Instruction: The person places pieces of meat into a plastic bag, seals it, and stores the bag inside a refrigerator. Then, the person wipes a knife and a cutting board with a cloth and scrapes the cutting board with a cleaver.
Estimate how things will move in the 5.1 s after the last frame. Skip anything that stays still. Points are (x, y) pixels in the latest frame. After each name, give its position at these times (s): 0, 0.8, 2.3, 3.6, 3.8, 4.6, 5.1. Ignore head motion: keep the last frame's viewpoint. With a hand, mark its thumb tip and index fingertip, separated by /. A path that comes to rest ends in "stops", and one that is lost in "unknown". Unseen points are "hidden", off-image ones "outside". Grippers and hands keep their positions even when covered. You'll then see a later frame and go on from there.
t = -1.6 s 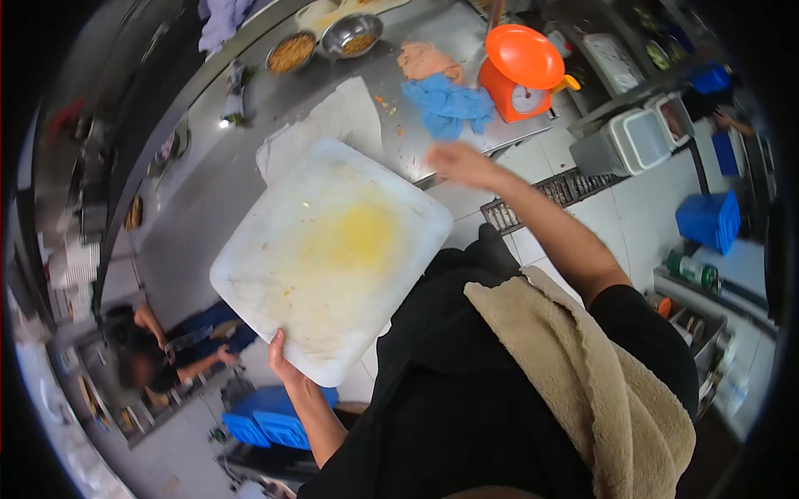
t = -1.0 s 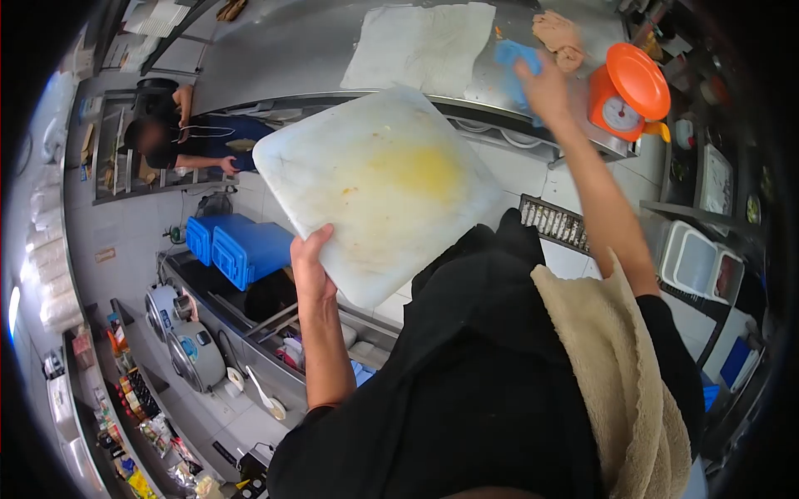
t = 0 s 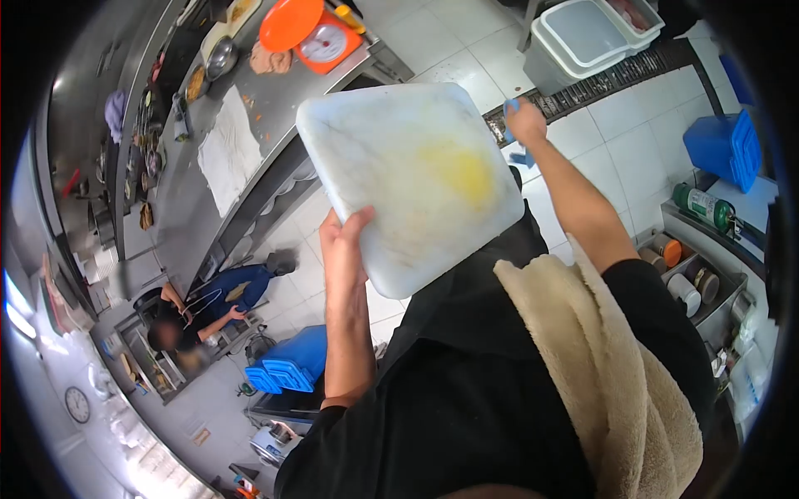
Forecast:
white cutting board with yellow stain: (409, 185) (520, 107) (385, 187) (281, 270) (269, 245) (276, 208) (305, 229)
blue cloth: (516, 128) (539, 83) (546, 125) (232, 166) stops
left hand: (368, 210)/(372, 194) (478, 106)/(472, 99) (327, 240)/(330, 225) (264, 314)/(271, 308) (247, 303)/(256, 296) (239, 270)/(257, 271) (271, 291)/(288, 294)
right hand: (501, 107)/(510, 103) (547, 54)/(546, 53) (535, 120)/(538, 110) (370, 4)/(387, 12) outside outside outside

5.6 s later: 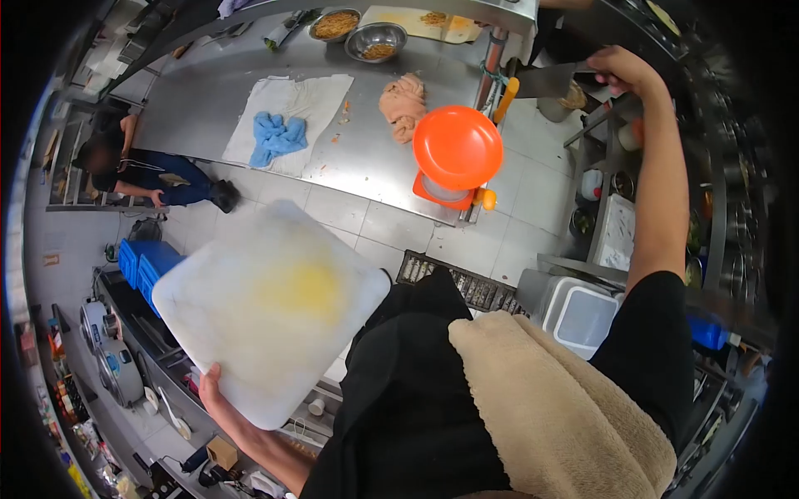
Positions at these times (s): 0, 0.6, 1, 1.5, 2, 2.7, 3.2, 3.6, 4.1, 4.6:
white cutting board with yellow stain: (270, 312) (246, 232) (242, 229) (275, 236) (285, 231) (296, 215) (298, 212) (298, 213) (323, 318) (478, 409)
steel cleaver: (552, 81) (545, 321) (379, 352) (356, 337) (318, 333) (318, 325) (360, 172) (331, 245) (389, 409) (511, 474)
left hand: (215, 366)/(220, 347) (190, 261)/(199, 242) (209, 241)/(216, 230) (263, 268)/(272, 249) (271, 267)/(284, 258) (303, 260)/(314, 249) (302, 260)/(315, 250) (293, 255)/(306, 248) (288, 352)/(302, 338) (442, 420)/(454, 404)
right hand: (591, 62)/(595, 69) (527, 399)/(536, 364) (370, 402)/(384, 382) (354, 391)/(365, 367) (323, 392)/(320, 370) (315, 381)/(318, 357) (364, 207)/(374, 190) (337, 298)/(344, 273) (380, 452)/(389, 436) (485, 495)/(498, 486)

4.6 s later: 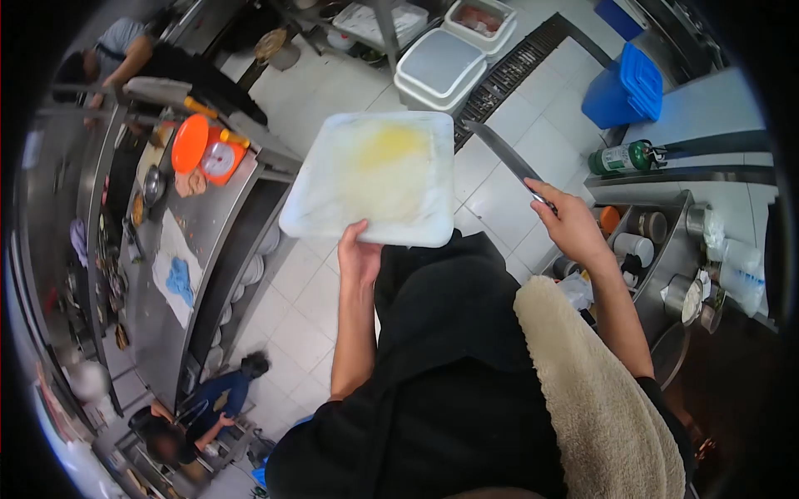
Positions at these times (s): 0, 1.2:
white cutting board with yellow stain: (375, 177) (463, 48)
steel cleaver: (503, 153) (525, 71)
left hand: (364, 221)/(366, 204) (476, 72)/(476, 72)
right hand: (536, 205)/(531, 181) (545, 92)/(537, 87)

